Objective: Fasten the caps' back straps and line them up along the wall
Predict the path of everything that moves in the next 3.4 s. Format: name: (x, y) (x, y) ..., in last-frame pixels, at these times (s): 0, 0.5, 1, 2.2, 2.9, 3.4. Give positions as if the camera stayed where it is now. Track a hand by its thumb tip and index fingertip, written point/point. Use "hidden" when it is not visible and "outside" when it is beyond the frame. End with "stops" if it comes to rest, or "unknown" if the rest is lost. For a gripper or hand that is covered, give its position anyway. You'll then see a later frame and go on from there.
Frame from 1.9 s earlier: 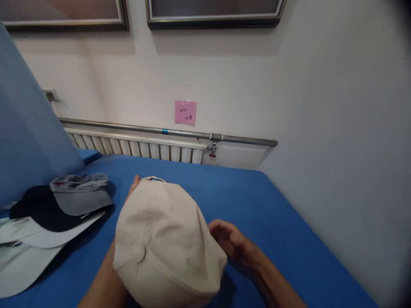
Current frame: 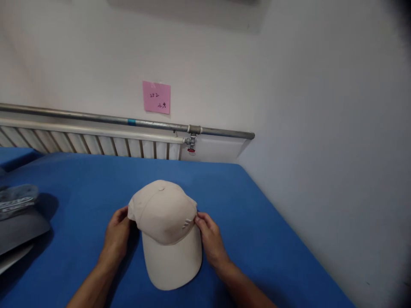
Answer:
beige baseball cap: (166, 233) (170, 235) (170, 235) (169, 233) (156, 249) (165, 265)
left hand: (138, 217)/(135, 206) (115, 204)/(125, 230) (112, 202)/(123, 231) (136, 212)/(136, 212) (132, 208)/(151, 204) (138, 217)/(152, 212)
right hand: (196, 215)/(193, 216) (243, 203)/(221, 213) (240, 202)/(221, 221) (194, 234)/(193, 223) (196, 220)/(189, 220) (200, 218)/(194, 222)

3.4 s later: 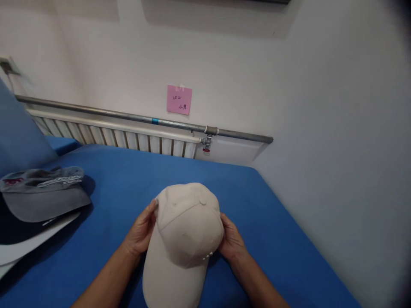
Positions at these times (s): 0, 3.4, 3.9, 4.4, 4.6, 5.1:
beige baseball cap: (183, 241) hidden (147, 242) (171, 213) (195, 195) (184, 198)
right hand: (213, 209)/(208, 212) (184, 243)/(179, 233) (186, 248)/(178, 235) (202, 226)/(197, 215) (213, 216)/(212, 204) (191, 243)/(179, 232)

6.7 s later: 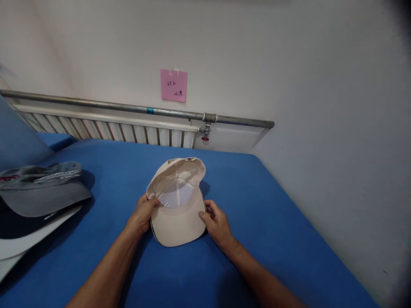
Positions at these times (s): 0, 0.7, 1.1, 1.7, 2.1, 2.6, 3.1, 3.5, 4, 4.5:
beige baseball cap: (177, 201) (176, 203) (175, 202) (171, 199) (171, 199) (171, 199) (171, 199) (170, 199) (170, 199) (165, 195)
left hand: (162, 202)/(159, 195) (163, 202)/(161, 197) (156, 194)/(154, 187) (175, 209)/(173, 202) (177, 209)/(173, 210) (176, 206)/(173, 205) (176, 207)/(173, 208) (175, 209)/(173, 211) (176, 209)/(170, 215) (189, 209)/(186, 197)
right hand: (200, 211)/(198, 207) (200, 214)/(201, 216) (200, 214)/(201, 217) (192, 221)/(194, 222) (192, 220)/(193, 221) (192, 221)/(192, 221) (192, 221)/(191, 220) (192, 220)/(190, 219) (192, 220)/(190, 219) (189, 225)/(187, 218)

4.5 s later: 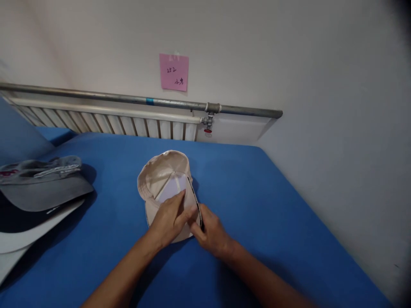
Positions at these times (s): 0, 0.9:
left hand: (192, 203)/(188, 191) (147, 185)/(158, 184)
right hand: (192, 219)/(190, 212) (202, 201)/(195, 194)

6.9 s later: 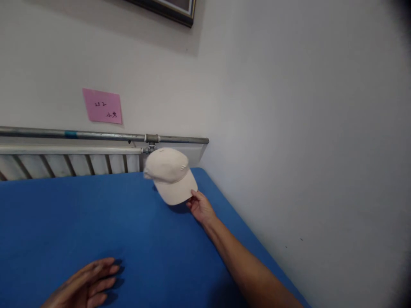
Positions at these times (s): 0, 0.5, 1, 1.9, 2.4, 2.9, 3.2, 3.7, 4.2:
beige baseball cap: (171, 175) (199, 174) stops
gray baseball cap: hidden hidden hidden outside outside outside outside (128, 272) (126, 274)
right hand: (189, 189)/(191, 191) (213, 183)/(211, 183) (216, 193)/(216, 193) (167, 223)/(169, 218) (165, 222)/(165, 220) (164, 224)/(163, 222) (166, 224)/(164, 222) (169, 227)/(168, 220) (165, 254)/(151, 249)

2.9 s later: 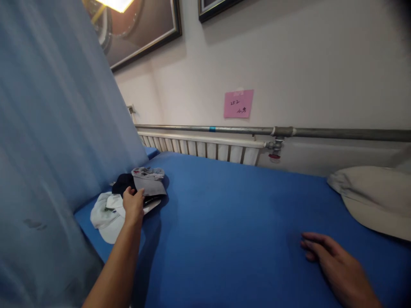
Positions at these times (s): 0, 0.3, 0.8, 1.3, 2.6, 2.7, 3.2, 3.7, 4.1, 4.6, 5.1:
gray baseball cap: (151, 180) (154, 178) (257, 253) (259, 253) (244, 244) (244, 244) (241, 244) (245, 247) (246, 248) (243, 243) (242, 241)
right hand: (306, 237)/(301, 234) (310, 239)/(303, 235) (313, 246)/(311, 236) (312, 274)/(293, 253) (287, 277)/(281, 273) (285, 279)/(274, 268) (241, 244)/(235, 245) outside/(220, 299) (227, 307)/outside (257, 253)/(258, 253) (251, 262)/(251, 261)

